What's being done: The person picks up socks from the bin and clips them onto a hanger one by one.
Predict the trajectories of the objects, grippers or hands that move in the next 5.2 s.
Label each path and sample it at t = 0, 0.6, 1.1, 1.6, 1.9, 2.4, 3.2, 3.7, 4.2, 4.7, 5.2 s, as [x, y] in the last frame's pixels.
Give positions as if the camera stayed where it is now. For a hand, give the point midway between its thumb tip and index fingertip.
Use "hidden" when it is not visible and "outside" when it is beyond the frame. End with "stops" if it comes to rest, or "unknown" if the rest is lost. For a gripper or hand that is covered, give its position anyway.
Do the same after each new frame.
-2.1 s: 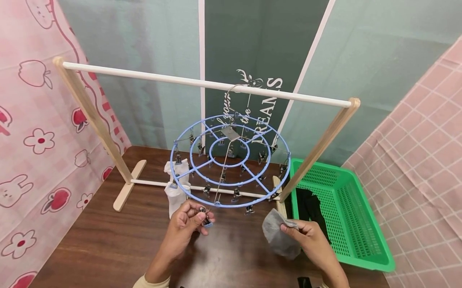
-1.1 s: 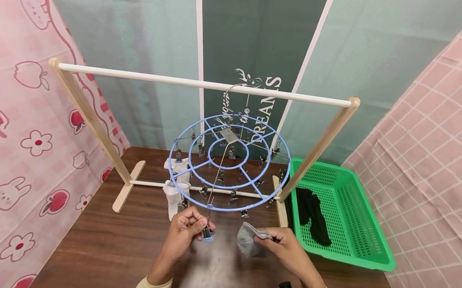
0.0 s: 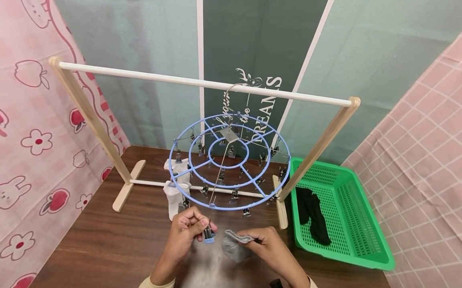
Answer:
gray sock: [234, 246] [224, 249] [222, 249] [222, 249] [222, 249] [221, 251] [219, 252] [217, 252] [216, 252] stops
right hand: [241, 243] [231, 246] [228, 247] [226, 246] [226, 245] [224, 247] [224, 248] [226, 247] [225, 245] [225, 246] [226, 252]

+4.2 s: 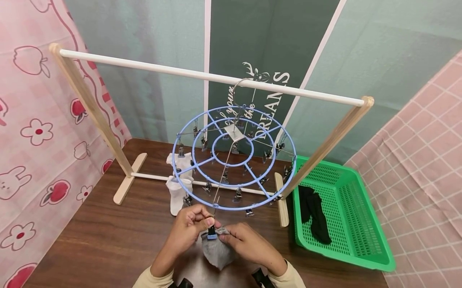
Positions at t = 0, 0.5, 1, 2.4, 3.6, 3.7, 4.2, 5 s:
gray sock: [218, 250] [217, 250] [216, 248] [203, 241] [197, 235] [198, 236] [195, 234] [194, 235]
left hand: [216, 224] [216, 224] [215, 221] [208, 217] [204, 219] [203, 219] [200, 218] [199, 217]
right hand: [228, 244] [228, 245] [228, 251] [256, 240] [303, 201] [306, 199] [316, 186] [319, 183]

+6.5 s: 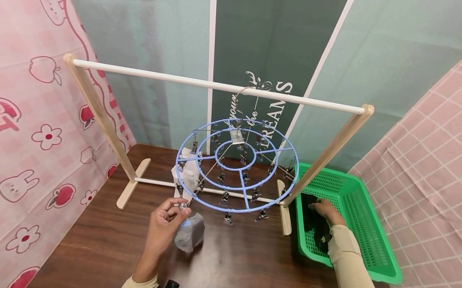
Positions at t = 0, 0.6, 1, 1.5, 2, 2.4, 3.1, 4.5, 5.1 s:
gray sock: [190, 233] [187, 226] [180, 220] [179, 216] [180, 214] [181, 215] [187, 212] [183, 204] [183, 204]
black sock: [319, 224] [317, 224] [315, 225] [310, 224] [314, 220] [315, 214] [317, 211] [324, 224] [326, 243]
left hand: [191, 208] [185, 205] [178, 199] [177, 200] [180, 203] [183, 205] [185, 205] [180, 203] [191, 210]
right hand: [321, 204] [322, 212] [322, 215] [319, 212] [318, 201] [321, 195] [326, 199] [322, 198] [310, 209]

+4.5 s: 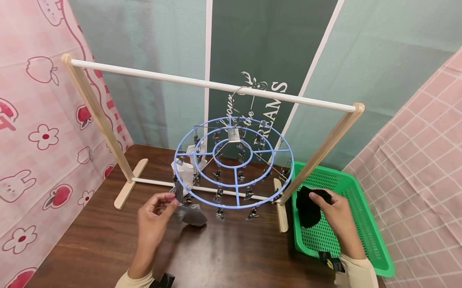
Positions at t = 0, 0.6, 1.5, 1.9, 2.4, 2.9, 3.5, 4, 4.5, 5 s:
black sock: [309, 206] [304, 213] [275, 229] [261, 245] [257, 243] [255, 241] [251, 242] [247, 241] [242, 240] [240, 239]
left hand: [177, 201] [189, 208] [209, 216] [212, 215] [215, 214] [221, 216] [224, 217] [226, 216] [227, 217] [221, 215]
right hand: [317, 195] [305, 205] [275, 225] [265, 228] [262, 229] [260, 231] [256, 236] [251, 236] [247, 233] [246, 232]

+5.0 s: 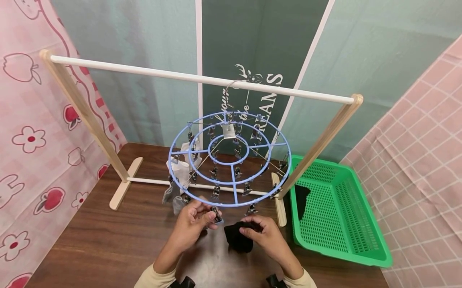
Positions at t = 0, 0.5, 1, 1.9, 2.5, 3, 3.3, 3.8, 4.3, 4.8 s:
black sock: [238, 237] [237, 237] [235, 237] [231, 238] [229, 238] [229, 237] stops
right hand: [244, 229] [242, 229] [239, 230] [235, 230] [234, 229] [234, 228] [234, 228] [234, 228] [236, 230] [239, 231]

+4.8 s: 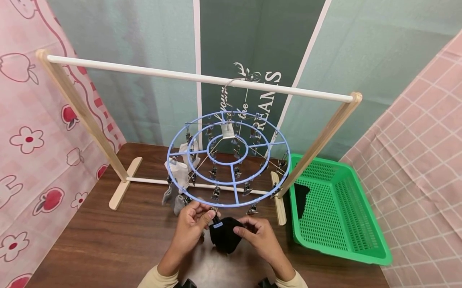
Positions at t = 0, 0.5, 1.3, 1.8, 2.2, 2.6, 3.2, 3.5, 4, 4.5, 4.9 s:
black sock: [225, 235] [217, 235] [210, 229] [208, 223] [208, 222] [205, 227] [206, 226] [207, 222] [208, 218] stops
left hand: [217, 214] [214, 211] [211, 212] [212, 211] [209, 211] [206, 211] [206, 212] [206, 211] stops
right hand: [238, 231] [246, 231] [280, 213] [316, 199] [330, 188] [334, 181] [333, 174] [331, 173] [324, 175] [315, 185] [316, 184]

